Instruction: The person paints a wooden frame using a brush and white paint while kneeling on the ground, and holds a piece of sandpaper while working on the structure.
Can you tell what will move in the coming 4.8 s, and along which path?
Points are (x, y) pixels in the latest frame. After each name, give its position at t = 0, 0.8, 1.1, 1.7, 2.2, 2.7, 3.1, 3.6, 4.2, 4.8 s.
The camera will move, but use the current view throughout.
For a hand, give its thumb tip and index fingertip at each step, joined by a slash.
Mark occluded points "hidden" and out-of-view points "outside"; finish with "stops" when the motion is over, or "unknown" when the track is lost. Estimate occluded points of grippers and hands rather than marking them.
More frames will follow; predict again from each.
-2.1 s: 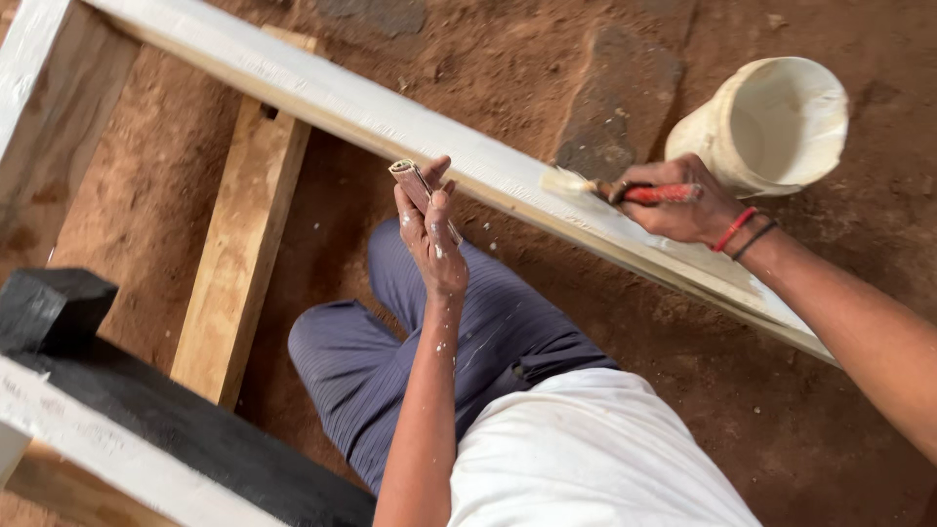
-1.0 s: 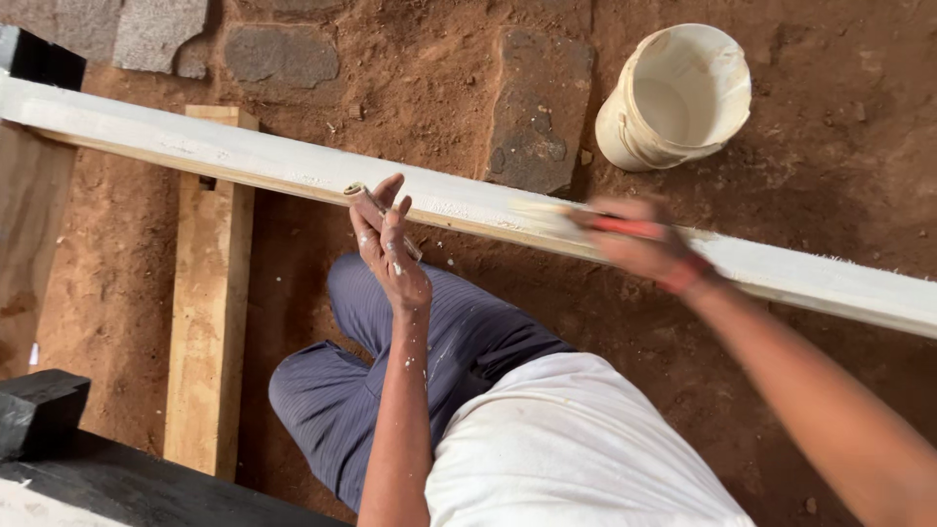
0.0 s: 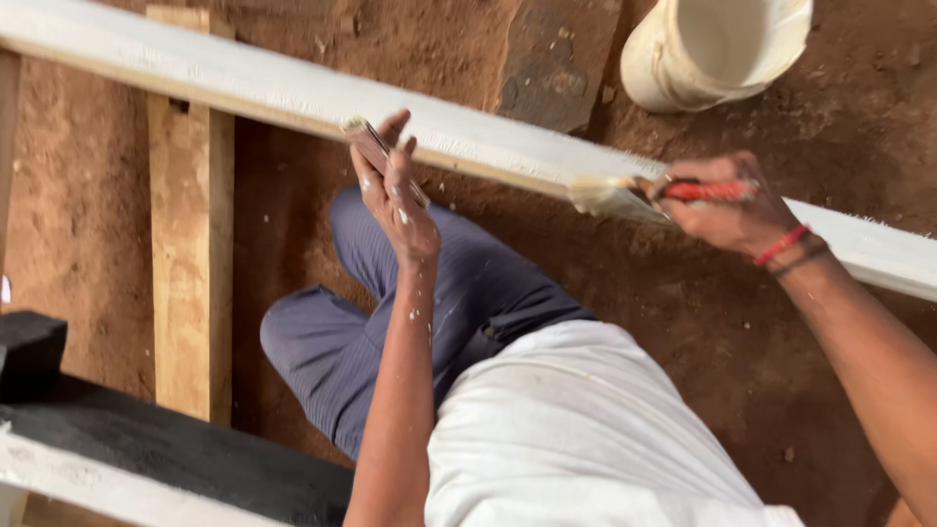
red-handled paintbrush: (656, 190) (663, 179) (809, 199) (656, 182) (869, 217) (669, 184) (813, 215) (688, 195) (704, 211) (691, 202)
folded sandpaper: (378, 154) (385, 151) (424, 127) (392, 165) (413, 154) (415, 159) (446, 145) (453, 153) (440, 153) (447, 156)
left hand: (395, 154)/(367, 116) (407, 147)/(376, 107) (441, 131)/(408, 88) (416, 159)/(380, 119) (440, 151)/(408, 103) (444, 160)/(414, 112) (474, 149)/(441, 96) (482, 157)/(451, 103) (470, 158)/(441, 108) (475, 161)/(439, 107)
right hand: (666, 198)/(653, 189) (653, 179)/(659, 179) (758, 194)/(753, 193) (666, 193)/(646, 176) (844, 218)/(820, 199) (669, 194)/(657, 180) (832, 219)/(823, 212) (708, 214)/(693, 193) (722, 226)/(706, 211) (705, 227)/(685, 211)

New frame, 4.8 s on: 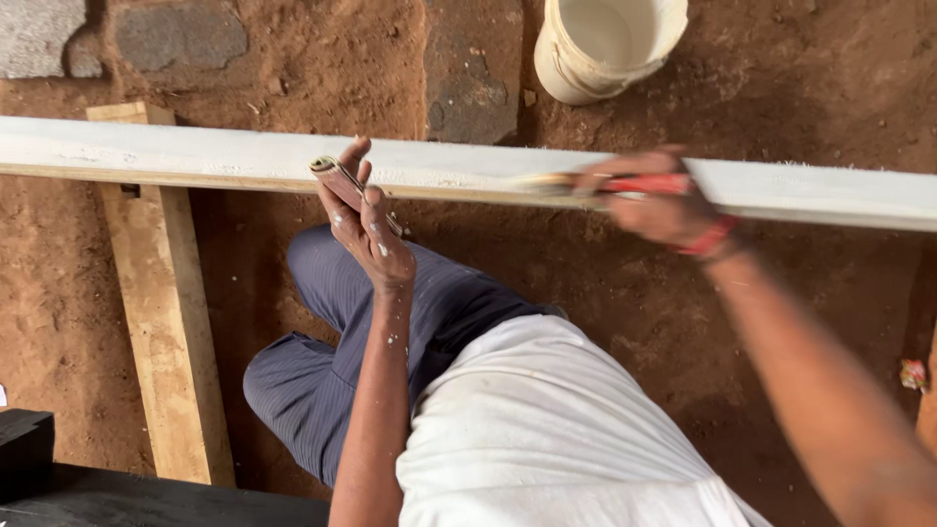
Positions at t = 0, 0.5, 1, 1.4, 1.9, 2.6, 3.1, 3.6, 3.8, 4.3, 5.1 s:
red-handled paintbrush: (597, 183) (560, 178) (631, 10) (719, 5) (681, 21) (676, 153) (490, 136) (733, 156) (435, 161) (585, 162) (460, 242)
folded sandpaper: (347, 189) (343, 194) (284, 229) (294, 216) (284, 227) (298, 209) (296, 221) (303, 210) (258, 248) (252, 236) (225, 284)
left hand: (368, 188)/(335, 146) (364, 190)/(330, 153) (306, 223)/(287, 197) (317, 214)/(296, 183) (305, 226)/(289, 196) (322, 212)/(299, 178) (325, 220)/(292, 186) (328, 210)/(299, 174) (280, 243)/(253, 212) (270, 232)/(249, 205) (244, 279)/(229, 250)
right hand: (616, 204)/(594, 192) (584, 181)/(575, 175) (632, 9)/outside outside (704, 27)/(693, 32) (681, 165)/(694, 147) (494, 147)/(499, 141) (714, 151)/(717, 160) (432, 173)/(409, 154) (565, 155)/(577, 144) (474, 259)/(449, 251)

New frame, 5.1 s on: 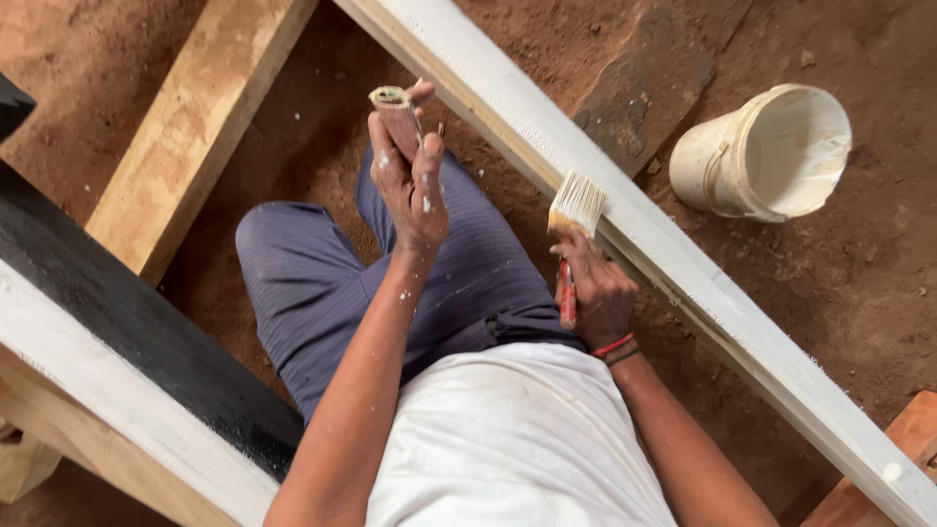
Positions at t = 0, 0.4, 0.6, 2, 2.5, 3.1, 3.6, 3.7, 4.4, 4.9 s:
red-handled paintbrush: (571, 242) (584, 252) (661, 177) outside (695, 236) (485, 45) (573, 119) outside outside outside
folded sandpaper: (400, 126) (386, 130) (375, 125) (355, 104) (381, 98) (314, 118) (339, 115) (320, 120) (134, 125) outside
left hand: (430, 136)/(420, 99) (415, 140)/(402, 97) (404, 138)/(394, 101) (387, 112)/(378, 78) (404, 100)/(392, 70) (332, 106)/(336, 96) (342, 100)/(350, 97) (322, 103)/(334, 107) (141, 116)/(122, 125) outside
right hand: (569, 264)/(559, 242) (580, 259)/(575, 238) (643, 191)/(653, 183) (477, 17)/(481, 21) (694, 238)/(666, 216) (471, 46)/(480, 54) (563, 128)/(564, 119) outside (495, 11)/outside outside

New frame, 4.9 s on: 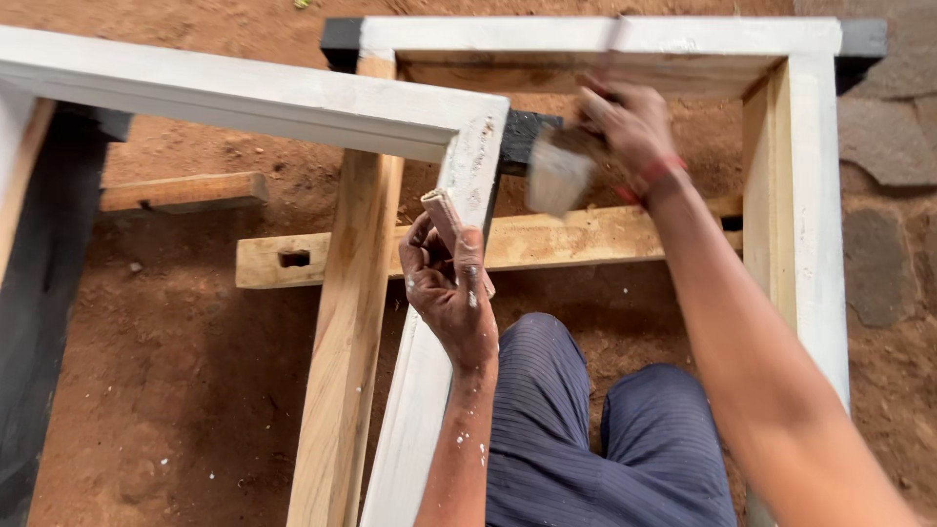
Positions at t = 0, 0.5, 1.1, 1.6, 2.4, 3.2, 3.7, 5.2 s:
red-handled paintbrush: (583, 129) (535, 109) (559, 126) stops
folded sandpaper: (452, 234) (551, 248) (676, 310) (756, 333) (769, 338) (754, 234) (756, 293) (747, 150)
left hand: (471, 235)/(447, 218) (565, 244)/(534, 227) (674, 293)/(662, 298) (760, 311)/(742, 320) (770, 320)/(754, 330) (764, 220)/(753, 225) (758, 265)/(749, 270) (755, 150)/(742, 154)
right hand: (587, 97)/(581, 102) (529, 93)/(543, 91) outside/(929, 422) (851, 305)/(843, 301) (792, 276)/(817, 251) (854, 207)/(835, 195) (903, 237)/(842, 228) (870, 201)/(860, 193)

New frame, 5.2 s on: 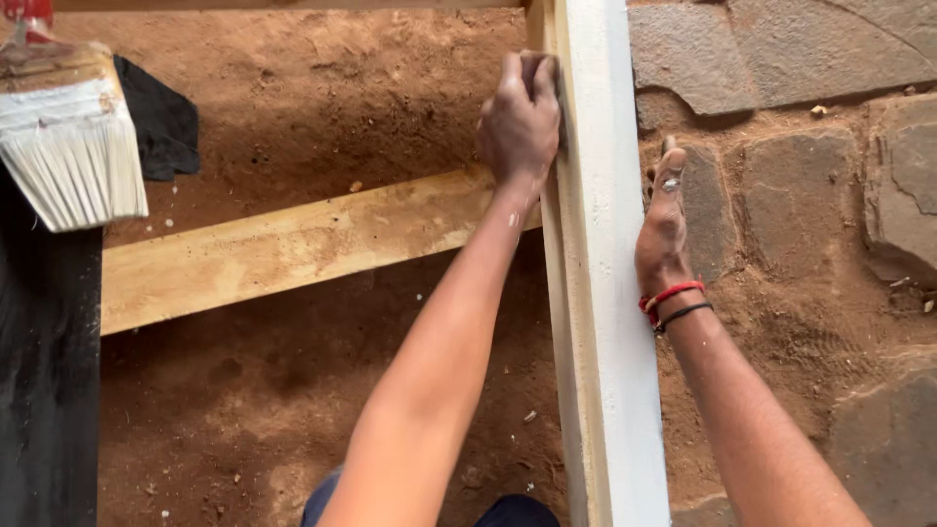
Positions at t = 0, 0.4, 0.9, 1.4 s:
folded sandpaper: (542, 88) (543, 58) (545, 57) (543, 87)
left hand: (547, 88)/(540, 94) (552, 76)/(533, 65) (553, 46)/(536, 54) (550, 60)/(528, 50)
right hand: (682, 163)/(679, 140) (683, 161)/(679, 143) (678, 156)/(684, 135) (661, 154)/(686, 129)

